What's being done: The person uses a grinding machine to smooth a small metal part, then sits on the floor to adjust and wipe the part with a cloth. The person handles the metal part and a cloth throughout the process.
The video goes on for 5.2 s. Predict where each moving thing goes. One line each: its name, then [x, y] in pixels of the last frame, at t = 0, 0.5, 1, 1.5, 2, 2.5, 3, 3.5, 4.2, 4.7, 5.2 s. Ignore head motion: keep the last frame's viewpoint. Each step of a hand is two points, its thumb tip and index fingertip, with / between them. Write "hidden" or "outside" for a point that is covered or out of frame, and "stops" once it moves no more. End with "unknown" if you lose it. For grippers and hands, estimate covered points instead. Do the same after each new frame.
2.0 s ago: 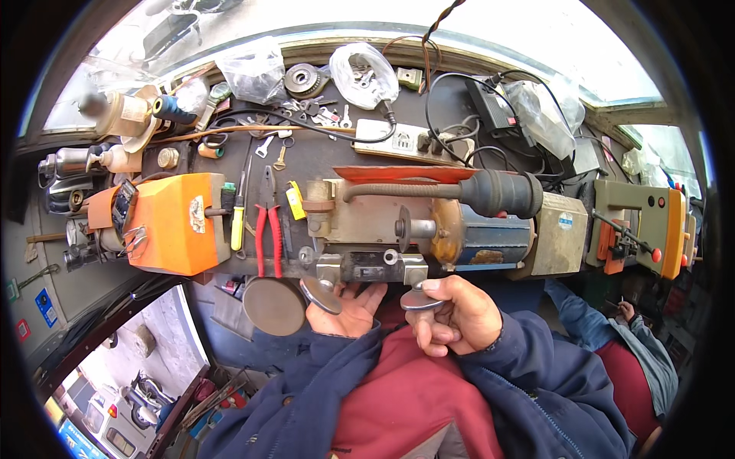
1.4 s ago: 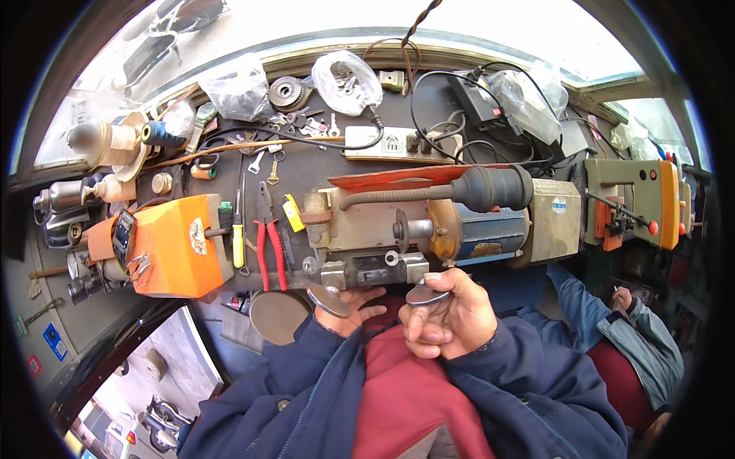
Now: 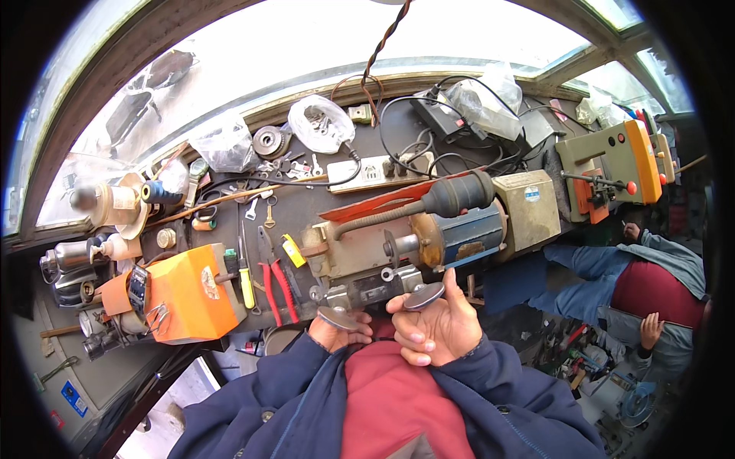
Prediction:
left hand: [346, 307]/[362, 309] [349, 308]/[362, 308] [354, 317]/[365, 306] [357, 316]/[367, 307] [357, 315]/[367, 308] [360, 313]/[370, 305] [360, 305]/[371, 301] [361, 312]/[369, 308] stops

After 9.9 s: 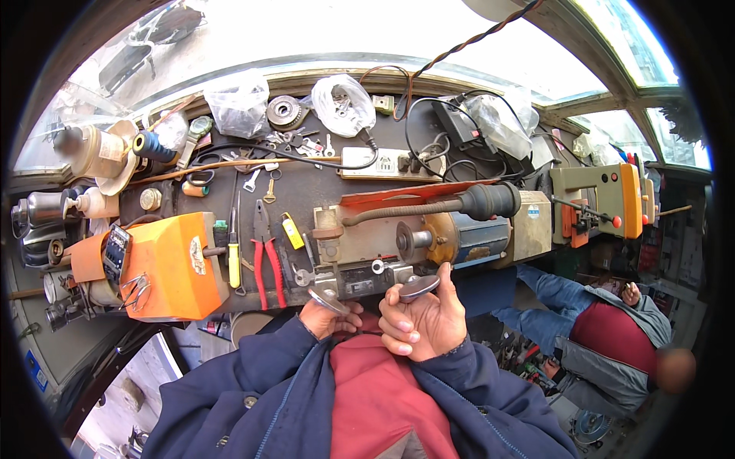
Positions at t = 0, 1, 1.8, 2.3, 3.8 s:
left hand: [345, 310]/[357, 299] [384, 281]/[384, 255] [394, 257]/[404, 252] [380, 255]/[388, 252] [378, 298]/[377, 295]
right hand: [454, 262]/[393, 296] [428, 249]/[424, 322] [410, 270]/[437, 301] [411, 291]/[433, 291] [396, 295]/[396, 291]

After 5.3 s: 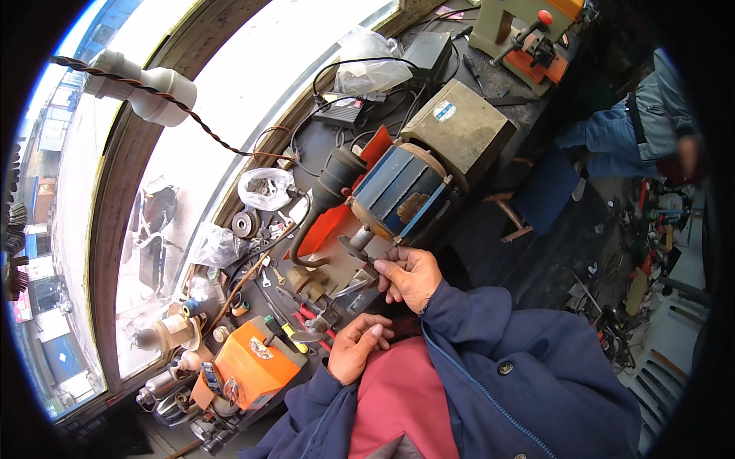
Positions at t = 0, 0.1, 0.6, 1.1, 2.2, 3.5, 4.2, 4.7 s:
small metal key: [372, 262] [372, 261] [370, 261] [372, 252] [363, 260] [389, 379] [352, 400] [350, 389]
left hand: [379, 326]/[389, 322] [380, 327]/[390, 323] [380, 328]/[390, 323] [380, 331]/[390, 325] [364, 313]/[366, 294] [393, 383]/[401, 369] [356, 406]/[361, 394] [355, 396]/[359, 385]
right hand: [377, 262]/[375, 266] [377, 262]/[376, 266] [377, 260]/[375, 264] [380, 248]/[374, 250] [374, 261]/[364, 254] [412, 334]/[405, 329] [350, 325]/[345, 298] [335, 325]/[330, 300]

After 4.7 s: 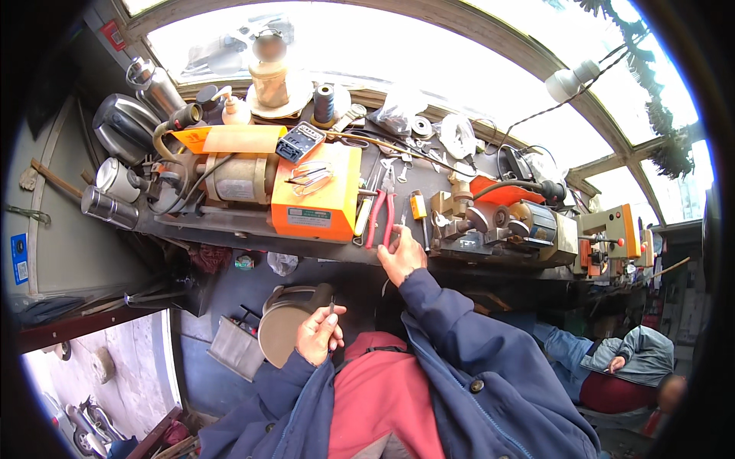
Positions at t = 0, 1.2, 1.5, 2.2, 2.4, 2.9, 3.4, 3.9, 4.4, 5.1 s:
small metal key: [332, 306] [351, 303] [350, 307] [348, 305] [348, 301] [366, 269] [372, 258] [372, 261] stops
flat metal file: [403, 221] [392, 226] [388, 220] [396, 212] [394, 209] [408, 256] [401, 252] [393, 242] [395, 233] [388, 236]
left hand: [334, 316]/[343, 311] [354, 313]/[361, 307] [353, 316]/[360, 310] [351, 314]/[359, 308] [350, 310]/[357, 305] [369, 276]/[374, 279] [373, 263]/[378, 278] [373, 268]/[378, 280] stops
right hand: [382, 247]/[397, 229] [394, 235]/[403, 232] [388, 231]/[397, 231] [384, 231]/[383, 230] [385, 234]/[385, 232] [394, 266]/[395, 261] [394, 255]/[391, 250] [383, 255]/[381, 250] [384, 248]/[383, 244] [379, 248]/[380, 244]

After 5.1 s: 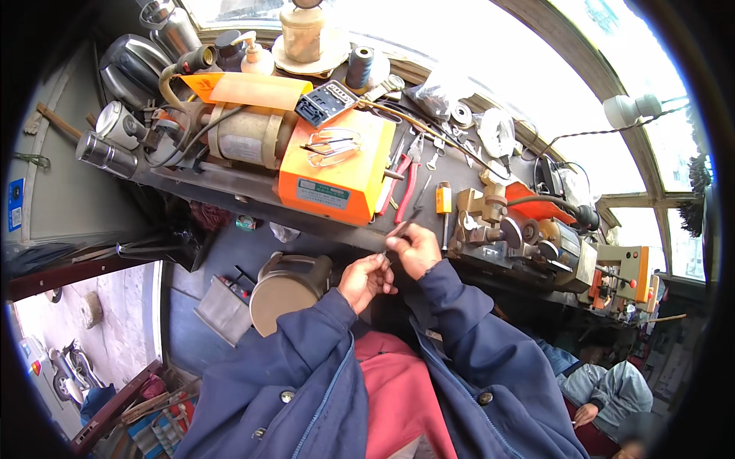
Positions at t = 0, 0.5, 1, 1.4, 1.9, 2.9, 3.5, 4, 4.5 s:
left hand: [378, 256]/[384, 268] [375, 253]/[381, 269] [381, 254]/[386, 273] [381, 253]/[388, 272] [382, 256]/[381, 267] [384, 260]/[385, 264] [462, 207]/[462, 207] [459, 214]/[452, 219] [470, 212]/[457, 220]
right hand: [393, 236]/[394, 232] [392, 238]/[393, 235] [396, 231]/[395, 227] [394, 235]/[393, 232] [400, 229]/[400, 225] [408, 243]/[427, 221] [529, 225]/[498, 262] [514, 213]/[507, 247] [498, 230]/[504, 255]

